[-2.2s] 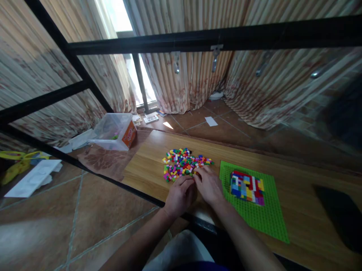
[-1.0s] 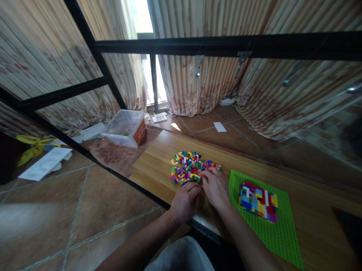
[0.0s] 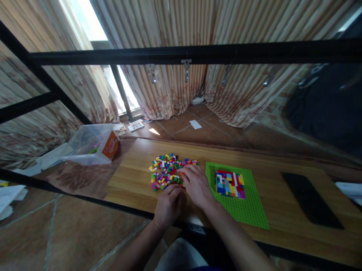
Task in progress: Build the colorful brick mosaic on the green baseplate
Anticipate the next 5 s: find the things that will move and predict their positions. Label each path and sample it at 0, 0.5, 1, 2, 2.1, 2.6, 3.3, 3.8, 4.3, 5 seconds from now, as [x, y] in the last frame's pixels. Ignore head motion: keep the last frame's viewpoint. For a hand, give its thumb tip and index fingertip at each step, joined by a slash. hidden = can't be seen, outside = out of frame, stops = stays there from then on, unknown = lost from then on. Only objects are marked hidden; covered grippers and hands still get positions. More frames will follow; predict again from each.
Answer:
green baseplate with colorful brick mosaic: [233, 191] [233, 191] [233, 191] [233, 191] [233, 191] [236, 193] [246, 198] [229, 198] [229, 199] [229, 196]
small orange brick: hidden [240, 195] [236, 189] [235, 189] [235, 189] hidden hidden hidden hidden hidden
left hand: [181, 195]/[186, 193] [181, 193]/[185, 192] [181, 192]/[185, 191] [182, 192]/[185, 191] [181, 192]/[185, 192] [180, 193]/[185, 193] [179, 195]/[185, 193] [176, 197]/[183, 192] [153, 183]/[152, 176] [155, 176]/[156, 177]
right hand: [184, 175]/[178, 173] [243, 200]/[241, 194] [237, 191]/[239, 188] [238, 194]/[234, 188] [238, 193]/[233, 188] [225, 196]/[253, 186] [243, 204]/[251, 179] [240, 208]/[227, 178] [238, 215]/[236, 189] [244, 222]/[239, 203]

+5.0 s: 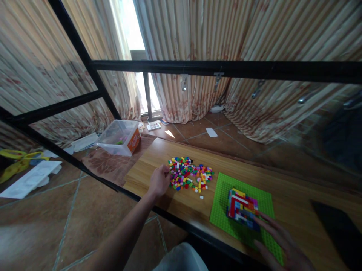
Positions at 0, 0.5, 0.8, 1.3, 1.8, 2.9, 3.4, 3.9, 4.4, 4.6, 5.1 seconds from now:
small purple brick: [171, 174] [213, 225] [226, 236] [245, 239] [273, 214] [249, 192] [250, 190] [247, 193] stops
left hand: [169, 174]/[170, 175] [206, 227]/[210, 230] [229, 241]/[225, 239] [252, 243]/[244, 245] [234, 225]/[227, 225] [217, 212]/[213, 217] [217, 213]/[213, 217] [218, 217]/[216, 220] stops
right hand: [259, 241]/[254, 220] [218, 232]/[210, 220] [230, 242]/[223, 233] [249, 244]/[243, 237] [276, 218]/[269, 212] [252, 194]/[246, 191] [250, 193]/[247, 189] [248, 195]/[246, 191] [248, 196]/[245, 191] [248, 195]/[244, 191] [247, 194]/[242, 191]

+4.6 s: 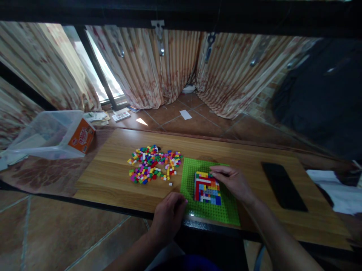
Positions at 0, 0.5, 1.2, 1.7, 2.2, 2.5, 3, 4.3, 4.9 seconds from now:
small purple brick: [212, 171] [210, 171] [210, 173] [198, 206] [207, 201] [216, 179] [213, 177] stops
left hand: [185, 202]/[186, 204] [185, 202]/[186, 205] [184, 203]/[186, 204] [197, 211]/[200, 205] [198, 209]/[201, 202] [184, 200]/[189, 195] [184, 201]/[189, 199] stops
right hand: [212, 174]/[209, 169] [211, 173]/[208, 170] [212, 174]/[209, 171] [202, 211]/[195, 198] [213, 206]/[206, 200] [218, 180]/[214, 179] [215, 178]/[211, 177] [213, 178]/[210, 175] [214, 176]/[213, 169]

